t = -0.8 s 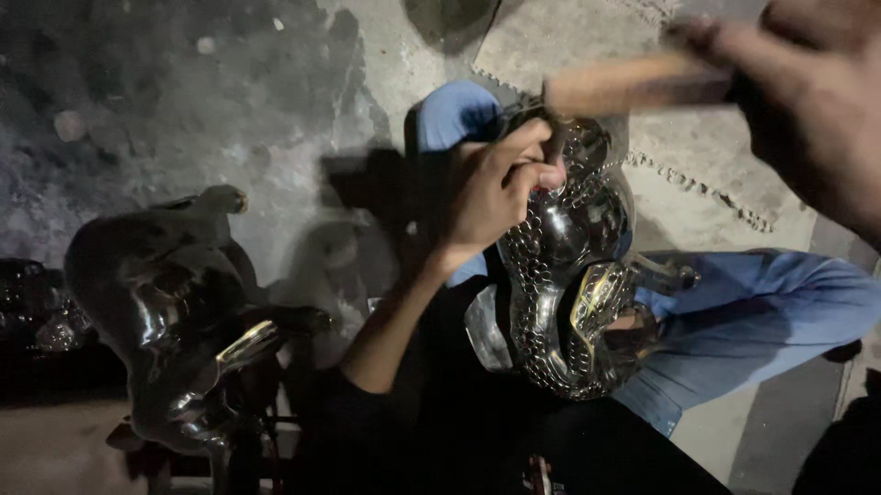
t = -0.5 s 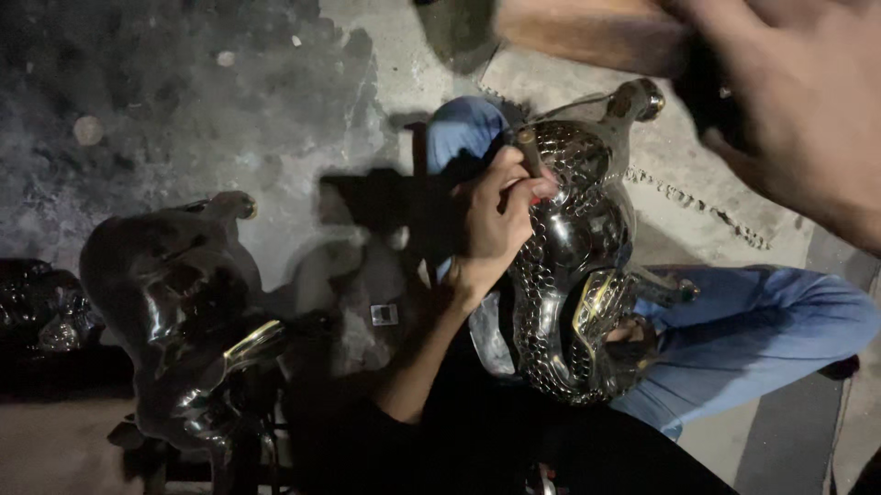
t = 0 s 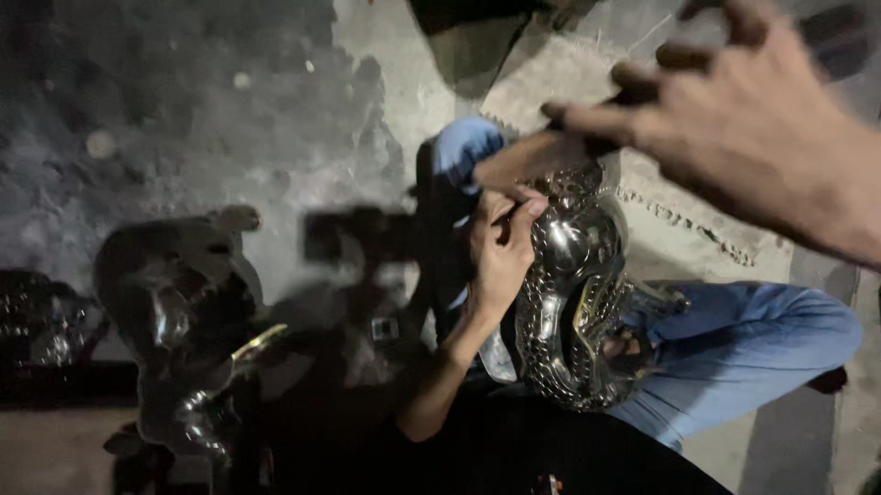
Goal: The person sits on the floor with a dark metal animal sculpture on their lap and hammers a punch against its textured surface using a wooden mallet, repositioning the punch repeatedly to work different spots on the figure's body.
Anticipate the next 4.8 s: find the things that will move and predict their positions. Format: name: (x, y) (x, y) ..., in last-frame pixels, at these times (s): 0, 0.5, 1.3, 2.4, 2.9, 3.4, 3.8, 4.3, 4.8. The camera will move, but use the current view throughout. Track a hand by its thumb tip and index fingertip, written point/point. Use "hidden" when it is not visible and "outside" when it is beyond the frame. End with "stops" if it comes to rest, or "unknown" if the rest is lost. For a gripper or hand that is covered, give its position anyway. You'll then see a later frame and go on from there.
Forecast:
wooden stick mallet: (571, 144) (844, 242) (787, 303) (733, 164) (555, 163) (633, 161) (760, 224) (768, 249) (709, 248)
metal punch with red tip: (518, 199) (497, 273) (516, 302) (506, 209) (516, 211) (526, 201) (603, 229) (609, 243) (599, 227)
left hand: (532, 203)/(527, 202) (518, 283)/(511, 275) (529, 313)/(517, 294) (523, 224)/(520, 214) (519, 221)/(524, 215) (531, 213)/(540, 202) (585, 231)/(608, 217) (578, 240)/(617, 237) (569, 230)/(603, 216)
right hand: (661, 101)/(573, 76) (795, 272)/(848, 266) (780, 322)/(806, 311) (692, 196)/(730, 147) (616, 151)/(571, 131) (690, 196)/(637, 131) (706, 251)/(778, 206) (762, 269)/(763, 229) (725, 274)/(719, 234)

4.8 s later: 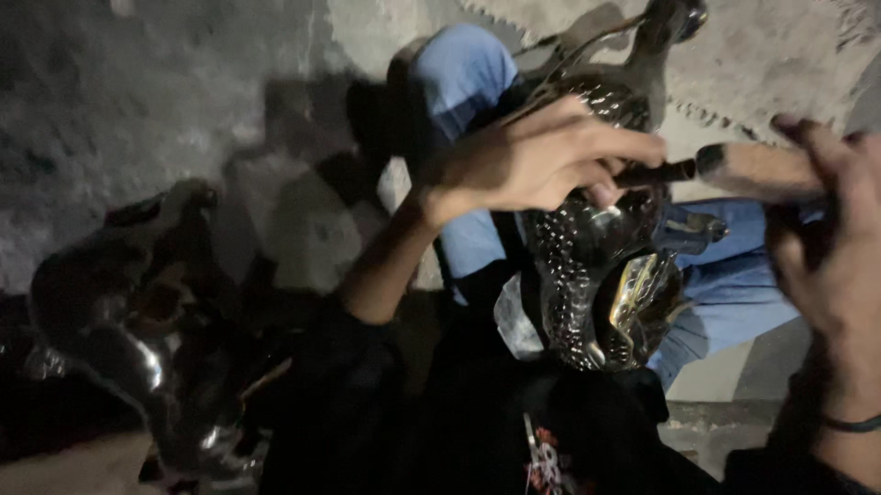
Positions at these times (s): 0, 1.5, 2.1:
wooden stick mallet: (782, 173) (867, 155) (541, 67)
metal punch with red tip: (652, 175) (537, 140) (527, 134)
left hand: (611, 180)/(659, 159) (553, 154)/(542, 149) (547, 153)/(539, 144)
right hand: (800, 206)/(799, 155) (761, 172)/(863, 111) (684, 18)/outside

